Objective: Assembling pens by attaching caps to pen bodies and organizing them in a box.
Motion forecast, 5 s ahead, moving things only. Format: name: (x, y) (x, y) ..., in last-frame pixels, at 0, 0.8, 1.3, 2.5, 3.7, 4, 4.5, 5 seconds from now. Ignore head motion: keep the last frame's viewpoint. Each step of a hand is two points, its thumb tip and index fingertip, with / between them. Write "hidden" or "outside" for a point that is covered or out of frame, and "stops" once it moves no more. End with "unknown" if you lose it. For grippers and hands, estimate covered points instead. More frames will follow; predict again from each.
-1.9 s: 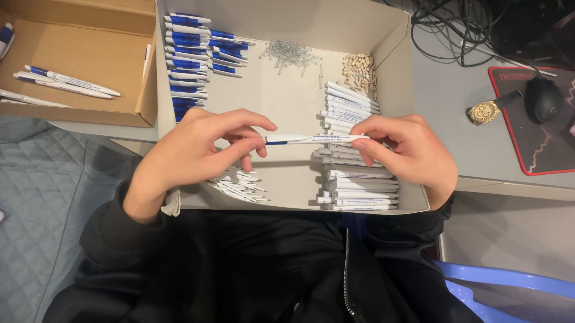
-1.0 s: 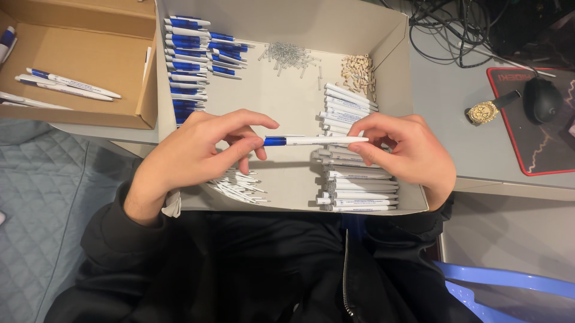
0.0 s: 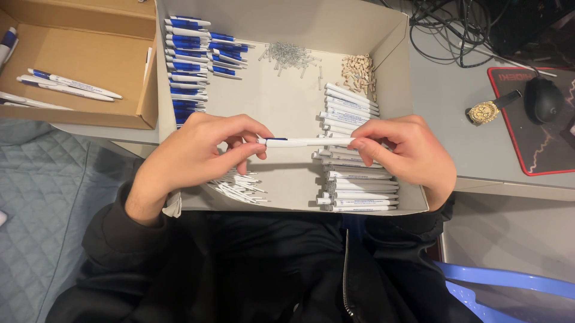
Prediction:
left hand: (261, 147)/(270, 143) (259, 147)/(263, 152) (261, 147)/(258, 162) (262, 152)/(271, 140) (260, 146)/(276, 141) (264, 156)/(278, 133) (261, 149)/(271, 141) (261, 144)/(260, 161)
right hand: (355, 141)/(354, 150) (354, 144)/(356, 145) (352, 146)/(355, 141) (358, 138)/(362, 160) (352, 145)/(357, 143) (358, 138)/(354, 154) (357, 140)/(356, 155) (352, 147)/(356, 141)

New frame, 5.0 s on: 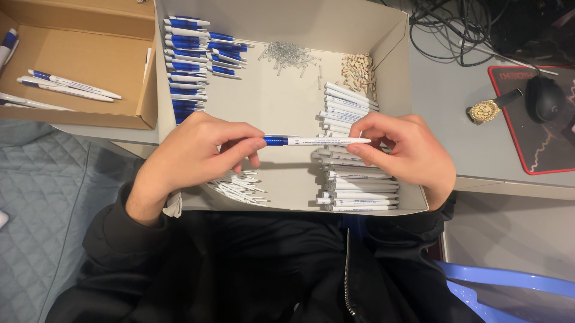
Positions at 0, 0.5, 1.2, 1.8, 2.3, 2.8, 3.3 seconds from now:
left hand: (260, 144)/(259, 161) (263, 151)/(274, 147) (261, 145)/(267, 149) (258, 131)/(255, 158) (262, 136)/(261, 159) (263, 157)/(276, 131) (261, 142)/(269, 142)
right hand: (351, 146)/(356, 140) (351, 144)/(354, 147) (353, 141)/(354, 145) (357, 144)/(352, 136) (358, 143)/(352, 138) (361, 133)/(359, 157) (359, 142)/(349, 140)

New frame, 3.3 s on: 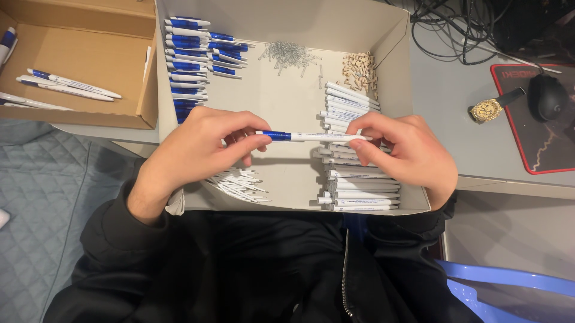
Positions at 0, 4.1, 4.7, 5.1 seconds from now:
white printed pen barrel: (323, 137) (335, 141) (347, 125) (349, 144)
blue and white pen cap: (278, 135) (228, 41) (246, 53) (246, 53)
thin white ink refill: hidden (287, 142) (301, 121) (312, 141)
left hand: (261, 141)/(270, 141) (213, 36)/(206, 40) (311, 125)/(310, 108) (303, 151)/(308, 141)
right hand: (360, 141)/(349, 139) (363, 140)/(356, 142) (362, 131)/(357, 131) (333, 155)/(331, 134)

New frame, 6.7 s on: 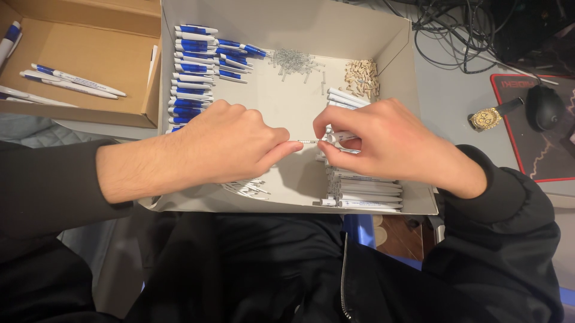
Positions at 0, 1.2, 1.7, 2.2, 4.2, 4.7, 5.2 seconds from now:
white printed pen barrel: (337, 138) (333, 58) (317, 37) (341, 65) hidden hidden hidden
thin white ink refill: (295, 142) (248, 164) (224, 168) hidden hidden hidden hidden
left hand: (293, 148)/(264, 148) (240, 157)/(222, 159) (222, 158)/(219, 159) (241, 45)/(236, 38) (95, 38)/(99, 31) unknown
right hand: (325, 144)/(323, 138) (333, 60)/(329, 55) (321, 38)/(313, 39) (335, 67)/(317, 63) (355, 186)/(362, 184) (355, 183)/(366, 180) (352, 189)/(360, 179)

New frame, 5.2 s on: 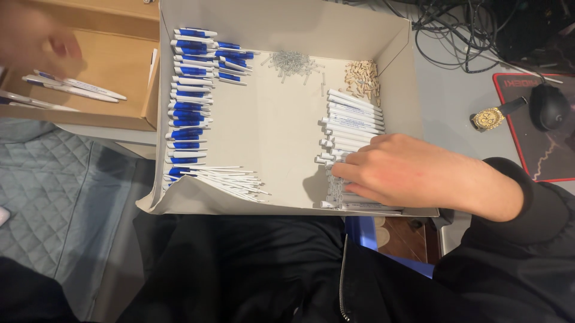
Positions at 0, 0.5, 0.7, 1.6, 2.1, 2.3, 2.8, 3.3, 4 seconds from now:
white pen with blue cap: (81, 85) (86, 79) (88, 78) (278, 117) (312, 124) (317, 127) (318, 141) (317, 136) (318, 134)
left hand: (66, 84)/(79, 65) (76, 89)/(76, 76) (78, 90)/(77, 76) unknown
right hand: (351, 189)/(360, 178) (352, 189)/(362, 179) (350, 189)/(362, 178) (355, 143)/(357, 125) (344, 136)/(350, 134) (356, 138)/(364, 151) (364, 136)/(372, 160) (357, 135)/(371, 161) (354, 138)/(368, 157)

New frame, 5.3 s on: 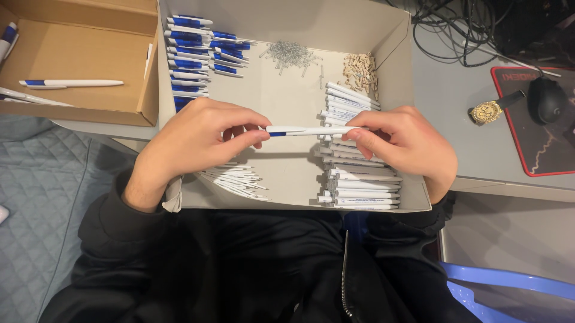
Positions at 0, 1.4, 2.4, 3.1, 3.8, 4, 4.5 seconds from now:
left hand: (265, 134)/(267, 137) (266, 141)/(274, 138) (267, 139)/(253, 161) (265, 145)/(277, 129) (265, 141)/(274, 134) (263, 136)/(271, 143) (263, 136)/(262, 155)
right hand: (352, 132)/(349, 144) (353, 130)/(350, 141) (351, 133)/(348, 128) (356, 125)/(356, 139) (357, 125)/(357, 143) (353, 129)/(353, 135) (351, 135)/(352, 129)

